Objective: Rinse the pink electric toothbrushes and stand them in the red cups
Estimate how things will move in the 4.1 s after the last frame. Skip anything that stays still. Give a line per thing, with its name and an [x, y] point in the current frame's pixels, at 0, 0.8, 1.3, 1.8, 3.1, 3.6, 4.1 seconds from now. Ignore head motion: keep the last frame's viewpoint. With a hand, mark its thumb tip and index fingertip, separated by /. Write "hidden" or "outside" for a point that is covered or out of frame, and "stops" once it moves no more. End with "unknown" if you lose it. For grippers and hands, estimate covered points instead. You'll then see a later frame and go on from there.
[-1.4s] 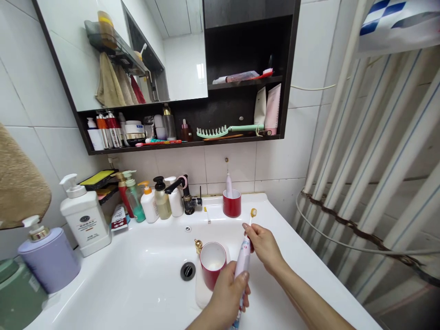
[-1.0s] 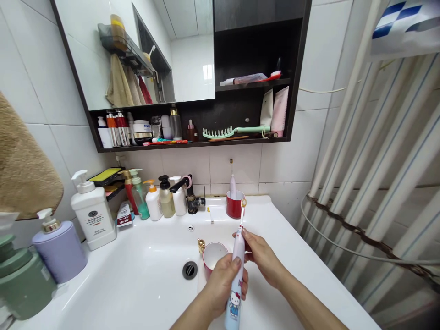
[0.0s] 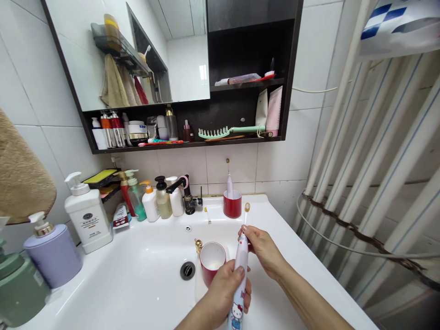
pink Hello Kitty electric toothbrush: [240, 280] [238, 281] [239, 279] [240, 279] [215, 249] [228, 234] [255, 206]
red cup with gold ornament: [213, 262] [213, 262] [213, 262] [213, 262] [215, 275] [238, 266] [256, 226]
toothbrush head with tan bristles: [246, 213] [244, 213] [247, 213] [248, 214] [216, 207] [223, 197] [260, 170]
left hand: [242, 266]/[246, 272] [244, 267]/[247, 272] [246, 270]/[247, 275] [247, 272]/[247, 277] [211, 284]/[216, 271] [232, 268]/[235, 266] [257, 225]/[257, 223]
right hand: [243, 225]/[240, 237] [242, 227]/[238, 238] [244, 225]/[240, 237] [245, 224]/[242, 237] [213, 225]/[216, 233] [225, 224]/[224, 220] [261, 208]/[257, 206]

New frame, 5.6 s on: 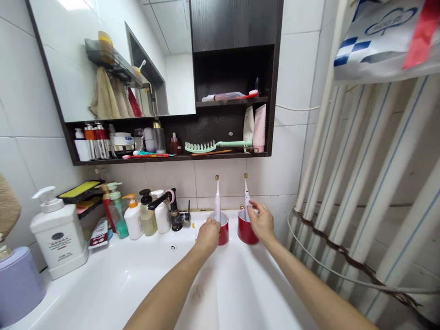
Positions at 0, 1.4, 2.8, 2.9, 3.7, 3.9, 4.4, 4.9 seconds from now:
plain pink electric toothbrush: [217, 207] [224, 302] [221, 298] [208, 285] [199, 275] [214, 288] [232, 308] [230, 309]
red cup with gold ornament: [219, 229] [199, 291] stops
toothbrush head with yellow bristles: [194, 229] [194, 229] [194, 229] [194, 229] [193, 223] [233, 227] [246, 238] [244, 236]
toothbrush head with gray bristles: [217, 182] [238, 232] [232, 235] [226, 234] [206, 229] [202, 228] stops
left hand: [221, 231]/[220, 229] [226, 300]/[228, 311] [222, 291]/[225, 309] [210, 277]/[215, 293] [202, 270]/[208, 285] [215, 285]/[221, 303] [226, 308]/[236, 326] [224, 305]/[236, 325]
right hand: [248, 206]/[248, 201] [234, 244]/[228, 249] [231, 247]/[228, 245] unknown

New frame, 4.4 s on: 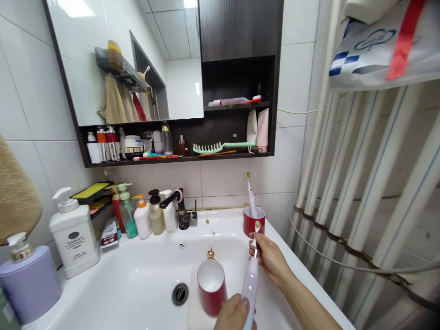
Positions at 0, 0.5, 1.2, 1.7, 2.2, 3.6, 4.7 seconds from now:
plain pink electric toothbrush: [250, 293] [248, 294] [246, 293] [243, 289] [241, 289] [214, 265] [235, 201]
red cup with gold ornament: [212, 286] [212, 286] [212, 286] [212, 286] [212, 286] [218, 291] [238, 222]
toothbrush head with yellow bristles: [256, 232] [255, 230] [252, 229] [248, 230] [247, 229] [209, 222] [228, 179]
left hand: [244, 294]/[253, 312] [243, 291]/[253, 310] [241, 289]/[251, 308] [240, 288]/[248, 305] [240, 288]/[245, 305] [214, 298]/[222, 297] [237, 220]/[236, 214]
right hand: [255, 233]/[252, 236] [254, 234]/[250, 237] [250, 235]/[247, 243] [246, 237]/[244, 246] [244, 238]/[241, 248] [212, 244]/[210, 253] [260, 258]/[256, 238]

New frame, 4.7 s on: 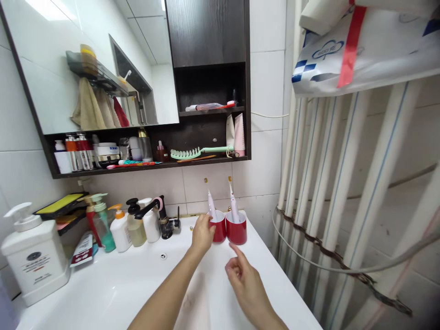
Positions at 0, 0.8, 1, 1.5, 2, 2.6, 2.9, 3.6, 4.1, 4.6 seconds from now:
pink Hello Kitty electric toothbrush: [234, 209] [234, 209] [234, 209] [234, 209] [213, 250] [174, 286] [202, 311] [214, 311] [205, 303] [200, 282]
red cup with gold ornament: [236, 228] [236, 228] [236, 228] [234, 229] [217, 280] [188, 297] [186, 288] stops
toothbrush head with tan bristles: [230, 183] [230, 183] [230, 183] [229, 183] [202, 210] [156, 217] [199, 235] [222, 234] [214, 239] [193, 229]
left hand: [213, 227]/[214, 220] [180, 262]/[192, 293] [181, 262]/[194, 299] [191, 267]/[204, 297] [191, 270]/[194, 269] [162, 254]/[169, 255] [199, 276]/[206, 278] [215, 302]/[217, 310] [204, 286]/[208, 294] [194, 272]/[201, 283]
right hand: [230, 267]/[229, 246] [229, 262]/[228, 294] [229, 264]/[231, 299] [234, 228]/[236, 227] [217, 286]/[218, 285] [191, 296]/[186, 289] [208, 256]/[201, 252] [217, 247]/[216, 253] [215, 247]/[213, 245] [192, 235]/[194, 230]

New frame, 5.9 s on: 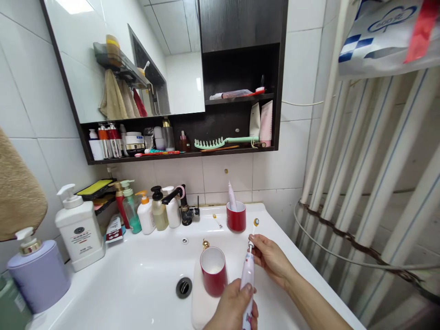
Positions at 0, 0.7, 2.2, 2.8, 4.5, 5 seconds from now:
pink Hello Kitty electric toothbrush: [247, 290] [244, 288] [230, 275] [212, 252] [258, 200] [258, 200]
plain pink electric toothbrush: [232, 196] [232, 196] [232, 196] [232, 196] [222, 251] [246, 253]
red cup with gold ornament: [214, 270] [214, 270] [214, 270] [216, 278] [259, 219] [259, 219]
red cup with gold ornament: [236, 216] [236, 216] [236, 216] [236, 216] [231, 282] [219, 276]
toothbrush head with yellow bristles: [227, 175] [227, 175] [227, 175] [227, 175] [216, 214] [270, 202]
toothbrush head with gray bristles: [254, 227] [248, 227] [238, 215] [213, 213] [258, 175] [258, 175]
left hand: [249, 281]/[254, 292] [242, 275]/[250, 287] [235, 267]/[237, 271] [211, 285]/[217, 282] [228, 287]/[234, 281] [218, 271]/[226, 273]
right hand: [250, 236]/[253, 243] [245, 238]/[242, 247] [233, 242]/[229, 243] [210, 235]/[210, 240] [217, 243]/[218, 245] [252, 230]/[247, 226]

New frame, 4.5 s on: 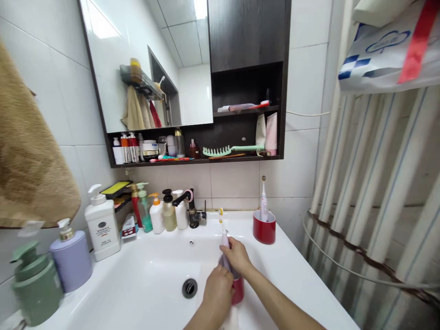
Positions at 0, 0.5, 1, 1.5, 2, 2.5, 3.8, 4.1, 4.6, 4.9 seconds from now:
plain pink electric toothbrush: [226, 254] [248, 256] [253, 282] [253, 283] [254, 284] [254, 284] [262, 293] [235, 269] [221, 253] [225, 254]
red cup with gold ornament: [234, 284] [223, 276] stops
toothbrush head with yellow bristles: [222, 218] [272, 209] [259, 227] [262, 228] [263, 229] [264, 229] [281, 226] [246, 225] [219, 221] [222, 222]
left hand: [231, 288]/[237, 283] [222, 270]/[229, 273] [253, 285]/[255, 297] [253, 283]/[257, 296] [256, 284]/[256, 297] [255, 283]/[256, 298] [262, 296]/[259, 310] [237, 261]/[241, 277] [223, 248]/[230, 262] [228, 251]/[233, 266]
right hand: [222, 245]/[222, 247] [254, 233]/[250, 230] [256, 236]/[249, 237] [257, 237]/[254, 241] [258, 237]/[257, 242] [259, 237]/[258, 242] [273, 231]/[271, 234] [246, 236]/[246, 235] [215, 224]/[216, 228] [224, 223]/[225, 227]

